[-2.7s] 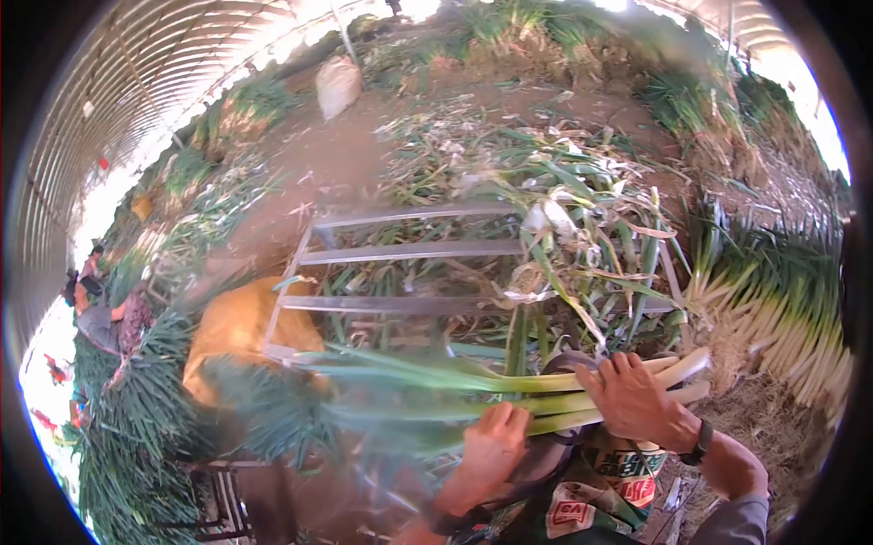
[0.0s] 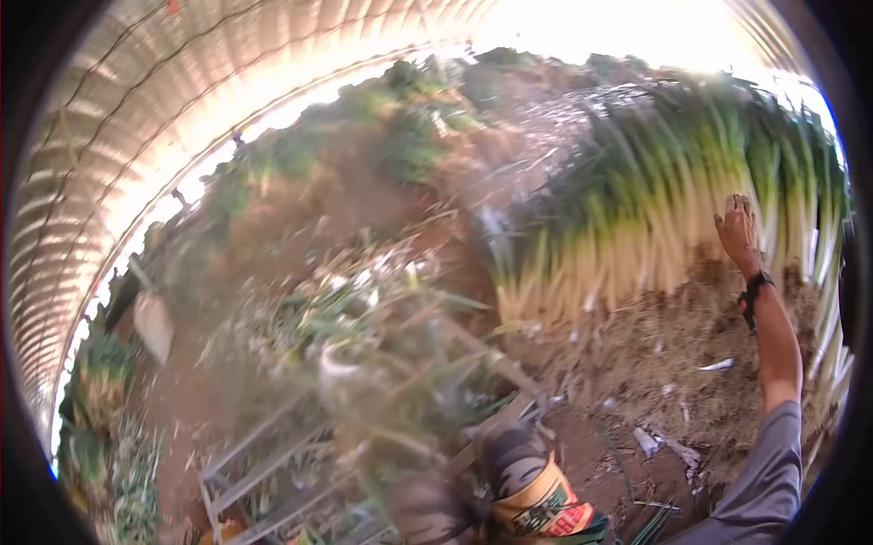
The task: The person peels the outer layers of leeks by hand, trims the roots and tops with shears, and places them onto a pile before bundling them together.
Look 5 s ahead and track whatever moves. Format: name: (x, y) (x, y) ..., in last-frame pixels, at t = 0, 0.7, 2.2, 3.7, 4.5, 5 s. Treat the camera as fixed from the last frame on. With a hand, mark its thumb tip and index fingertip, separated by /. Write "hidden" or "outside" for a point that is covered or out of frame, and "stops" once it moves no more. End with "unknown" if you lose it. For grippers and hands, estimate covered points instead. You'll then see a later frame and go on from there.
metal shears: hidden (397, 443) (396, 336) (338, 349) (357, 373) (543, 380)
clump of leek peelings: (389, 375) (389, 375) (358, 344) (329, 321) stops
handful of loose green leek leaves: hidden hidden hidden hidden (362, 475) (382, 467)
left hand: (308, 542)/(301, 539) (372, 464)/(340, 456) (348, 366)/(342, 366) (365, 459)/(349, 449) (388, 524)/(368, 511) (424, 488)/(401, 484)
right hand: (722, 217)/(732, 195) (436, 474)/(434, 455) (410, 347)/(411, 346) (353, 349)/(356, 349) (369, 375)/(373, 367) (565, 402)/(569, 402)

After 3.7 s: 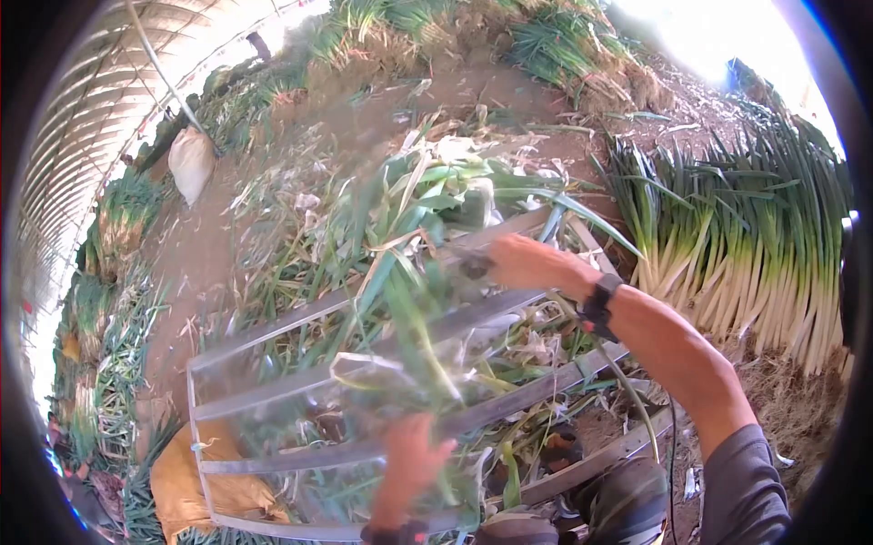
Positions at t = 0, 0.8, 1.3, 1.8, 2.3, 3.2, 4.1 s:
metal shears: (472, 263) (513, 327) (711, 416) (692, 482) hidden hidden hidden
handful of loose green leek leaves: hidden (433, 459) (456, 441) (416, 442) (131, 200) (290, 364) (290, 364)
left hand: (452, 443)/(427, 417) (451, 534)/(427, 509) (525, 505)/(484, 482) (411, 524)/(404, 514) (58, 230)/(40, 200) outside unknown
right hand: (501, 272)/(502, 272) (541, 341)/(547, 327) (718, 451)/(719, 451) (687, 514)/(691, 510) (659, 525)/(665, 520) (706, 418)/(708, 406) (594, 495)/(593, 478)

